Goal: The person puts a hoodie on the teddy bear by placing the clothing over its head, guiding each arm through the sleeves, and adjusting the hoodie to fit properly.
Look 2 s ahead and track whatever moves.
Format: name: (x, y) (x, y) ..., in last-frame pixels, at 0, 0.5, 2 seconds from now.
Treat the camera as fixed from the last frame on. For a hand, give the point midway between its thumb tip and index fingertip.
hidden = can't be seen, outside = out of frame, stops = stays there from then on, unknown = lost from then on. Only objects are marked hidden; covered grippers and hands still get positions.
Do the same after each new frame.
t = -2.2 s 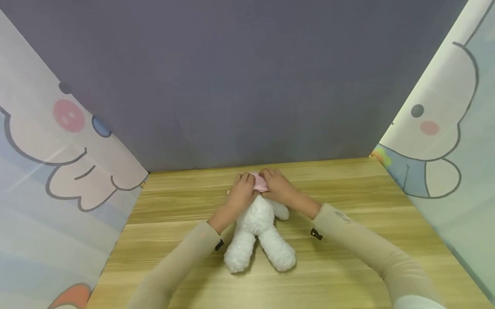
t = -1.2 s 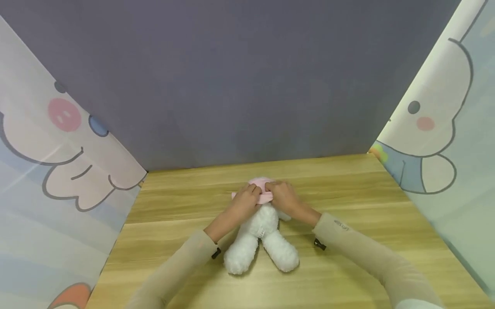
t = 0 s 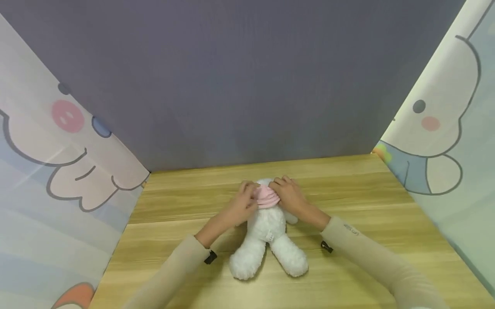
white teddy bear: (267, 224) (268, 226) (273, 212)

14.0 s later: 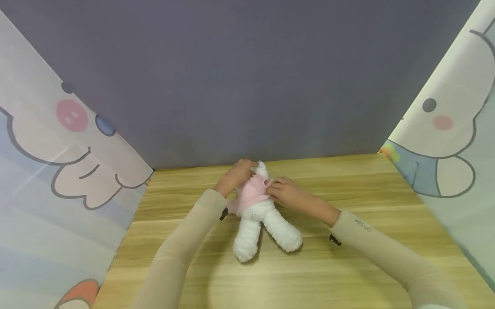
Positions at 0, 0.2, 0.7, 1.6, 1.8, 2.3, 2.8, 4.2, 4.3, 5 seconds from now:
white teddy bear: (257, 208) (261, 210) (262, 207) (267, 204) (269, 204) (278, 201) (272, 202) (271, 205) stops
small pink hoodie: (252, 194) (256, 197) (256, 192) (255, 186) (255, 184) (258, 193) (264, 180) (260, 190) (260, 191) (257, 195)
left hand: (257, 171) (257, 171) (248, 164) (258, 198) (259, 197) (264, 191) (253, 196) (253, 198) (251, 198) (246, 203)
right hand: (267, 200) (278, 211) (285, 196) (278, 198) (279, 194) (278, 192) (268, 194) (264, 199) stops

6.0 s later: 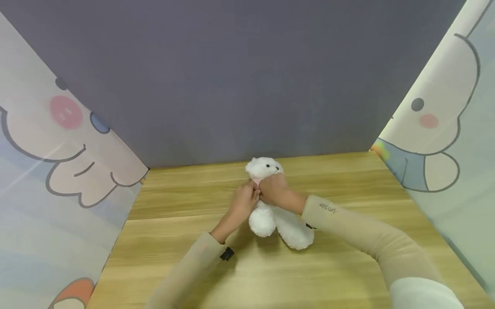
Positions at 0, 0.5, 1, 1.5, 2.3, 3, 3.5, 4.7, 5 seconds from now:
small pink hoodie: (258, 186) (254, 194) (252, 196) (253, 196) (255, 195) (258, 195) (255, 199) (260, 202) (260, 204)
left hand: (258, 195) (246, 200) (244, 199) (243, 196) (238, 194) (240, 196) (239, 196) (241, 208) (234, 209)
right hand: (264, 197) (257, 193) (257, 193) (254, 192) (263, 199) (265, 200) (261, 207) (270, 208) (277, 208)

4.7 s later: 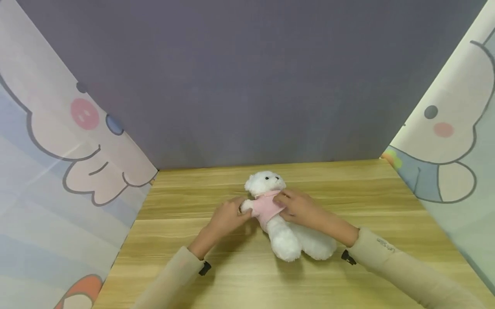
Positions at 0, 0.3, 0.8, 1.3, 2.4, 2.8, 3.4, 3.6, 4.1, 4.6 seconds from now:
white teddy bear: (278, 217) (277, 220) (276, 224) (275, 224) (269, 222) (265, 221) (262, 224) (261, 224) (262, 224) (258, 229)
left hand: (248, 212) (240, 212) (245, 211) (245, 210) (236, 215) (254, 211) (258, 219) (263, 214) (271, 203) (271, 211)
right hand: (278, 213) (285, 214) (272, 216) (266, 220) (280, 216) (273, 212) (280, 212) (278, 213) (273, 217) (276, 224)

